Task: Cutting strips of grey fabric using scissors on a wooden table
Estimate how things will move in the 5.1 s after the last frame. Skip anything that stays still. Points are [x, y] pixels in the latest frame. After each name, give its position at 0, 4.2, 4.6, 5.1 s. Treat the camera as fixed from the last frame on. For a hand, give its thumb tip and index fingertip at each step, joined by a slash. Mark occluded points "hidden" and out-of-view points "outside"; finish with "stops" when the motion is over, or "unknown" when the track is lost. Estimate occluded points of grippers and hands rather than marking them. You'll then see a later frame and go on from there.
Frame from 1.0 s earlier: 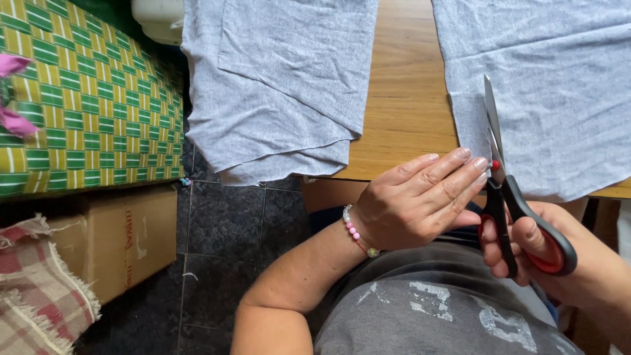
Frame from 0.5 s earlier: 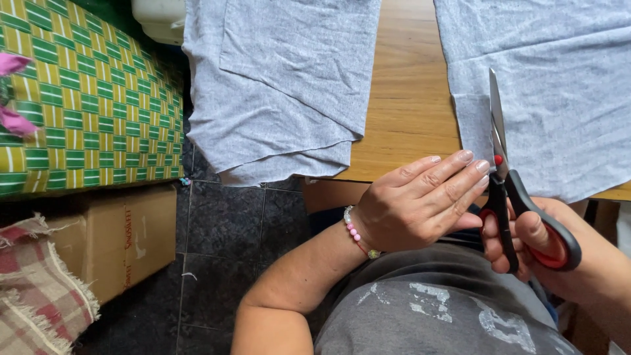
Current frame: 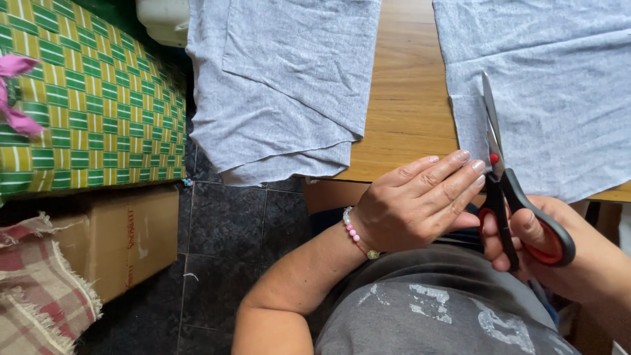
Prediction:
black and red scissors: [496, 164] [608, 122] [616, 123] [579, 167]
left hand: [483, 224]/[483, 180] [477, 67]/outside [466, 147]/[479, 18] [462, 211]/[503, 69]
right hand: [522, 214]/[487, 230] [608, 146]/[618, 102] outside/[620, 106] [624, 251]/[547, 228]

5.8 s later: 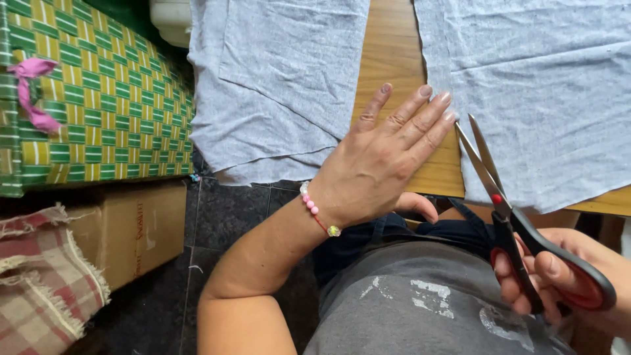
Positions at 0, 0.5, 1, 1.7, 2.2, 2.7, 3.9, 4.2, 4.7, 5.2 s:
black and red scissors: [499, 202] [495, 190] [481, 171] [482, 171] [478, 169] [476, 159] [477, 156] [477, 157] [476, 150] [475, 146]
left hand: [443, 225]/[450, 114] [435, 231]/[444, 131] [433, 230]/[441, 125] [430, 228]/[440, 123] [430, 228]/[439, 125] [429, 227]/[438, 126] [427, 225]/[439, 127] stops
right hand: [539, 257]/[500, 272] [527, 241]/[489, 259] [504, 220]/[475, 236] [502, 219]/[479, 242] [500, 218]/[473, 237] [504, 200]/[466, 229] [512, 204]/[469, 226] [503, 200]/[475, 229] [508, 192]/[468, 223] [499, 190]/[476, 219]

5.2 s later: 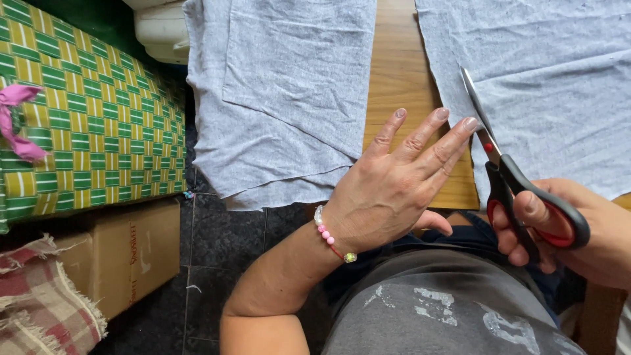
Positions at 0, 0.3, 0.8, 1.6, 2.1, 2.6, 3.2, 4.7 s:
black and red scissors: [491, 152] [492, 151] [490, 145] [488, 133] [487, 122] [484, 118] [483, 102] [481, 86]
right hand: [521, 195]/[496, 225] [533, 193]/[490, 222] [524, 189]/[494, 219] [521, 175]/[492, 208] [523, 158]/[484, 193] [514, 158]/[492, 191] [513, 139]/[487, 175] [505, 120]/[486, 158]

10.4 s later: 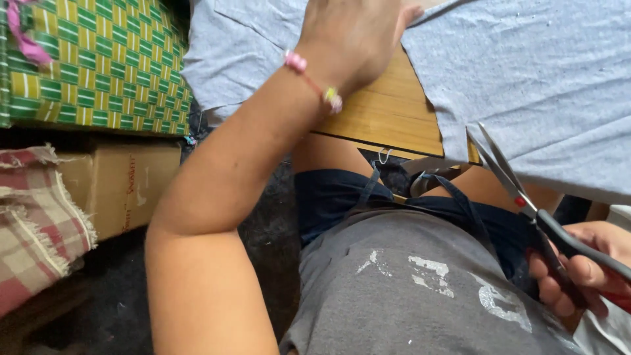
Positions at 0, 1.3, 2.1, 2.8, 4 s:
black and red scissors: [524, 205] [508, 161] [504, 163] [499, 163] [496, 160]
light grey fabric piece: [532, 89] [556, 70] [573, 71] [567, 70] [567, 68]
left hand: [417, 16]/[389, 21] [456, 104]/[466, 92] [476, 111]/[465, 91] [474, 114]/[467, 78] [470, 119]/[463, 51]
right hand: [567, 262]/[538, 268] [554, 224]/[498, 227] [546, 228]/[494, 231] [534, 225]/[481, 225] [522, 221]/[479, 219]

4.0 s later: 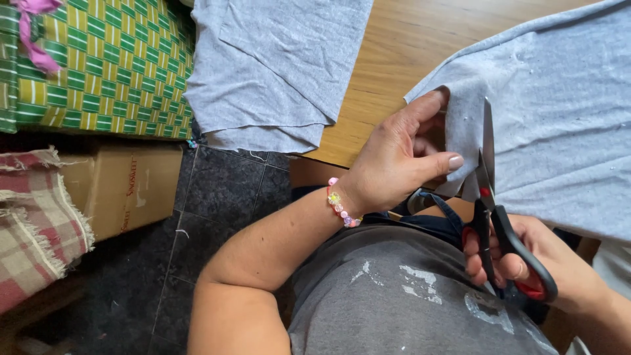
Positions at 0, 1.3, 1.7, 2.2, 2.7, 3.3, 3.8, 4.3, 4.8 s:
black and red scissors: [486, 196] [482, 193] [485, 196] [486, 191] [485, 192] [485, 186] [487, 186] [487, 183] [492, 180]
left hand: [461, 159]/[458, 92] [477, 129]/[472, 93] [466, 120]/[472, 89] [467, 127]/[475, 56] [467, 128]/[475, 35] [468, 140]/[476, 54] [469, 144]/[480, 65] [471, 151]/[484, 74] [469, 156]/[488, 81]
right hand: [507, 262]/[467, 251] [495, 257]/[475, 250] [495, 261]/[472, 248] [498, 261]/[470, 244] [489, 258]/[472, 248] [494, 257]/[466, 246] [493, 256]/[468, 245] [490, 252]/[469, 242] [501, 255]/[468, 236]

